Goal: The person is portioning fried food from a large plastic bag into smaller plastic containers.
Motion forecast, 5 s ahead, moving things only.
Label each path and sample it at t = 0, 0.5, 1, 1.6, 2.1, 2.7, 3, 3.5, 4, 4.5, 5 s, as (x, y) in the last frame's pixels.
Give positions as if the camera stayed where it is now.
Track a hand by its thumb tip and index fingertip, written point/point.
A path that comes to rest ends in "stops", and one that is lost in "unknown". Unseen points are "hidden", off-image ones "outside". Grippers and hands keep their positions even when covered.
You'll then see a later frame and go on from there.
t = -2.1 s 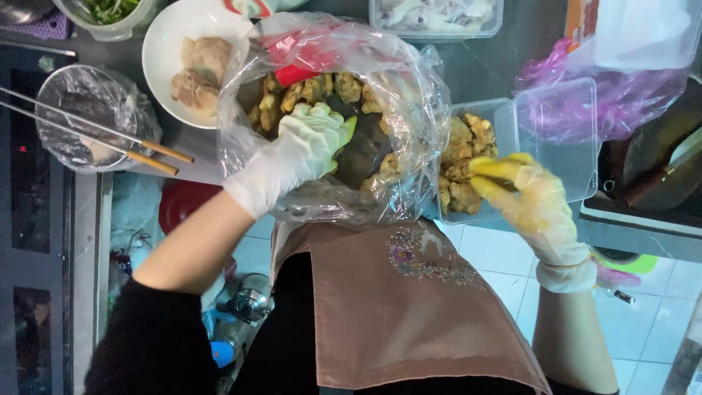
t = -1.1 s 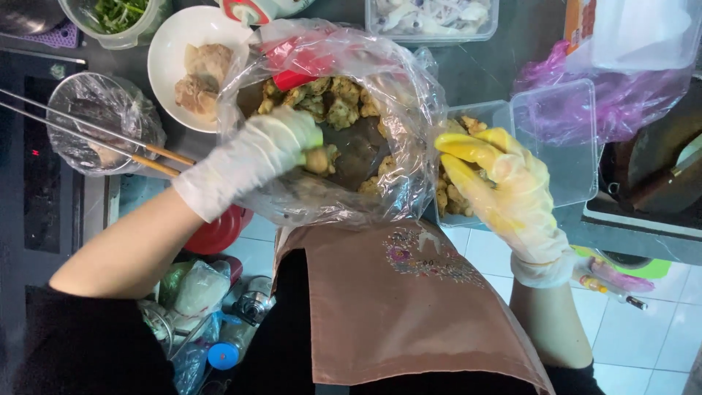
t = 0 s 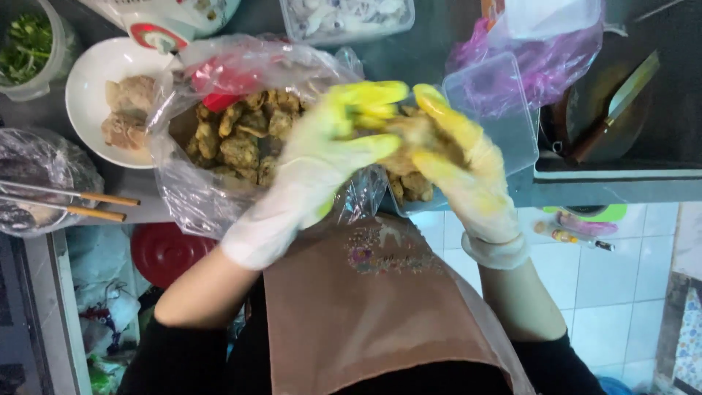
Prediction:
fried food piece: hidden hidden (336, 149) (450, 158) (459, 176) hidden hidden hidden hidden hidden hidden
fried food piece: hidden hidden hidden hidden hidden hidden hidden hidden (456, 70) (433, 156) (433, 157)
left hand: (389, 149)/(382, 94) (263, 131)/(254, 128) (318, 160)/(305, 127) (244, 133)/(234, 132) (444, 121)/(425, 122) (429, 142)/(420, 159) (263, 156)/(291, 132) (230, 98)/(216, 106) (416, 112)/(411, 60) (441, 94)/(449, 66) (390, 117)/(397, 106)
right hand: (425, 157)/(429, 105) (406, 122)/(424, 108) (340, 170)/(342, 124) (435, 164)/(451, 136) (452, 178)/(456, 161) (449, 186)/(451, 178) (461, 151)/(457, 139) (397, 147)/(391, 138) (447, 87)/(441, 68) (437, 143)/(444, 122) (435, 141)/(445, 122)

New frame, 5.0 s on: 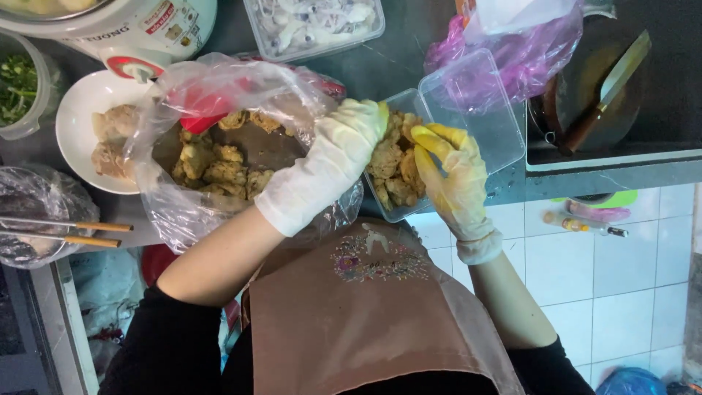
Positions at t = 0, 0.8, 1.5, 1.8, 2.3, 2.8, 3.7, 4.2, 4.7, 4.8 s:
clear rectangular plastic container: (401, 156) (401, 156) (401, 156) (401, 156) (401, 156) (401, 156) (404, 123) stops
fried food piece: hidden hidden (247, 169) (415, 116) (424, 176) hidden hidden hidden hidden hidden
left hand: (370, 129)/(374, 118) (197, 142)/(214, 129) (251, 179)/(251, 167) (391, 150)/(404, 95) (420, 168)/(426, 137) (411, 148)/(417, 121) (396, 173)/(402, 151) (384, 152)/(388, 131) (339, 76)/(345, 62) (337, 58)/(344, 48)
right hand: (414, 151)/(421, 131) (410, 137)/(401, 126) (398, 154)/(389, 141) (416, 135)/(413, 121) (422, 179)/(428, 161) (414, 172)/(420, 147) (452, 181)/(460, 168) (429, 163)/(442, 152) (411, 96)/(412, 85) (414, 98)/(412, 76)

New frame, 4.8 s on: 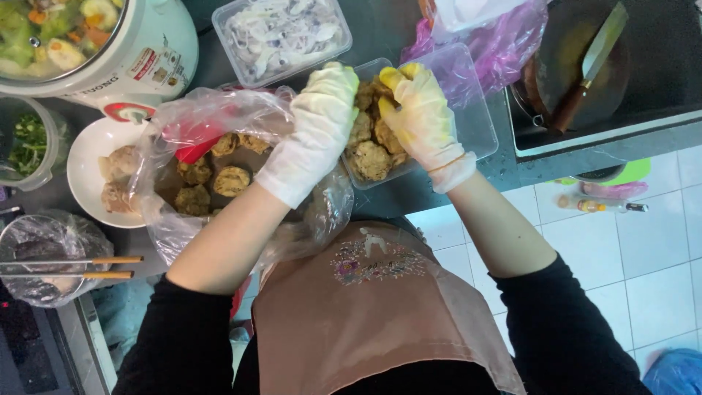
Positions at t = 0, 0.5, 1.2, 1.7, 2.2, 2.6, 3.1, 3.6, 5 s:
clear rectangular plastic container: (375, 123) (375, 123) (375, 123) (375, 123) (375, 123) (375, 123) (401, 99) (415, 36) (403, 46)
clear rectangular plastic container: (450, 105) (450, 105) (450, 105) (450, 105) (450, 105) (466, 119) (495, 116) (441, 155) (401, 159)
large clear plastic bag of fried food: (239, 178) (239, 178) (239, 178) (239, 178) (239, 178) (239, 178) (239, 178) (239, 178) (226, 184)
left hand: (301, 71)/(306, 61) (329, 69)/(332, 68) (329, 55)/(326, 60) (355, 84)/(343, 85) (353, 99)/(329, 114) (350, 153)/(337, 164) (358, 100)/(346, 98) (424, 74)/(400, 65) (152, 249)/(86, 233)
right hand: (387, 98)/(382, 78) (387, 104)/(381, 97) (389, 140)/(396, 132) (398, 141)/(407, 124) (429, 166)/(445, 158) (463, 170)/(471, 172) (507, 167)/(524, 170) (417, 208)/(419, 193) (289, 152)/(285, 126)

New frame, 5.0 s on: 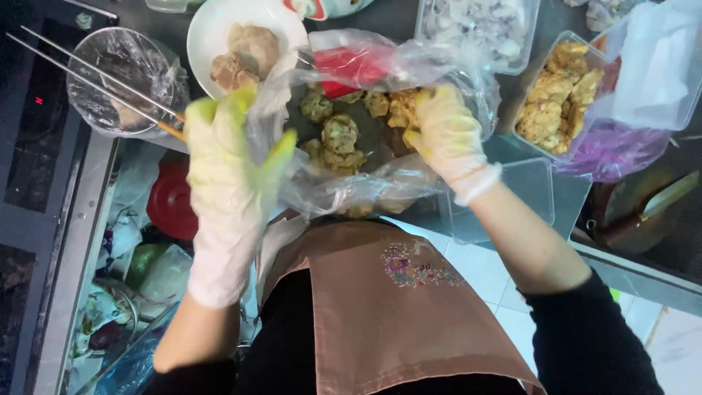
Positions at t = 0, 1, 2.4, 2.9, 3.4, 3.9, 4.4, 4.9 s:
large clear plastic bag of fried food: (367, 123) (381, 124) stops
fried food piece: (407, 110) (525, 188) hidden (478, 195) stops
fried food piece: hidden hidden (460, 158) (505, 184) (517, 181) (502, 180) (508, 173) (517, 174)
fried food piece: hidden hidden hidden hidden (358, 162) (487, 185) (494, 193) (500, 201)
left hand: (293, 143)/(256, 91) (426, 126)/(426, 102) (438, 178)/(461, 138) (375, 126)/(351, 123) (354, 163)/(356, 149) (466, 203)/(470, 193) (529, 179)/(513, 179) (321, 126)/(305, 118)
right hand: (417, 127)/(434, 105) (520, 180)/(521, 175) (467, 186)/(487, 130) (518, 192)/(512, 178) (519, 176)/(529, 160) (486, 194)/(496, 183) (497, 187)/(498, 180) (375, 153)/(368, 132)

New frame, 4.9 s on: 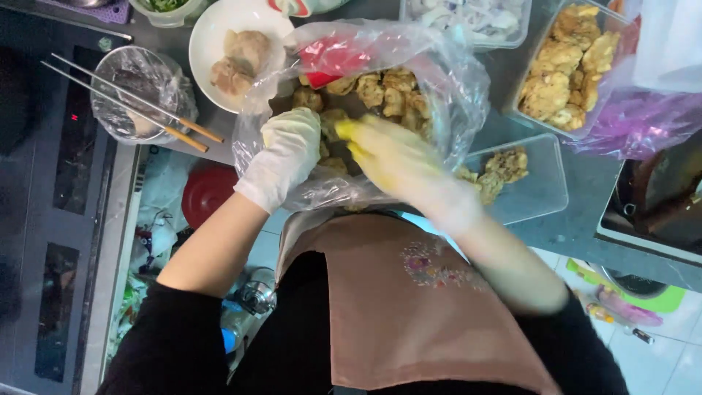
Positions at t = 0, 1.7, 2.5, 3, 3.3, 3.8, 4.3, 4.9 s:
fried food piece: hidden hidden (386, 114) (520, 190) (511, 192) hidden hidden hidden
left hand: (304, 122)/(287, 115) (328, 83)/(325, 61) (360, 132)/(359, 98) (394, 146)/(400, 103) (358, 133)/(357, 97) (355, 118)/(348, 93) (371, 125)/(370, 97) (400, 131)/(394, 87)
right hand: (354, 144)/(346, 124) (370, 111)/(363, 93) (390, 119)/(388, 105) (533, 191)/(522, 189) (515, 194)/(520, 186) (488, 164)/(509, 152) (438, 165)/(443, 159) (395, 154)/(411, 123)

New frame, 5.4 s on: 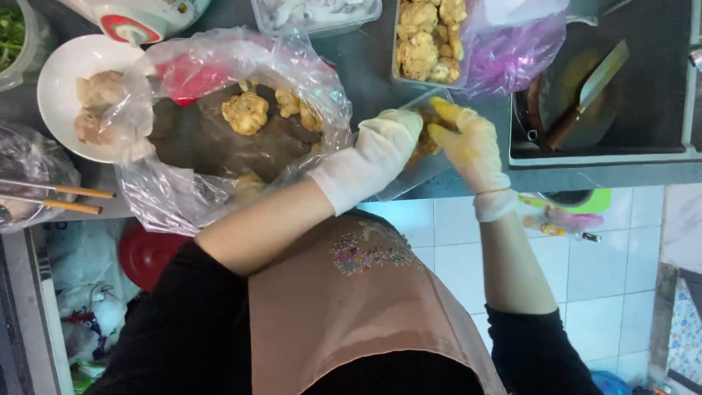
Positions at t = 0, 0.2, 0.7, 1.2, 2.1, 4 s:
fried food piece: (245, 112) (245, 112) (247, 110) (232, 134) (418, 155) (429, 140)
left hand: (412, 115)/(383, 117) (398, 132)/(389, 127) (219, 136)/(226, 108) (257, 140)/(252, 113) (405, 130)/(374, 135) (405, 111)/(400, 107)
right hand: (429, 132)/(435, 110) (430, 135)/(437, 119) (383, 136)/(387, 124) (276, 153)/(268, 119) (426, 149)/(436, 132) (440, 128)/(448, 111)

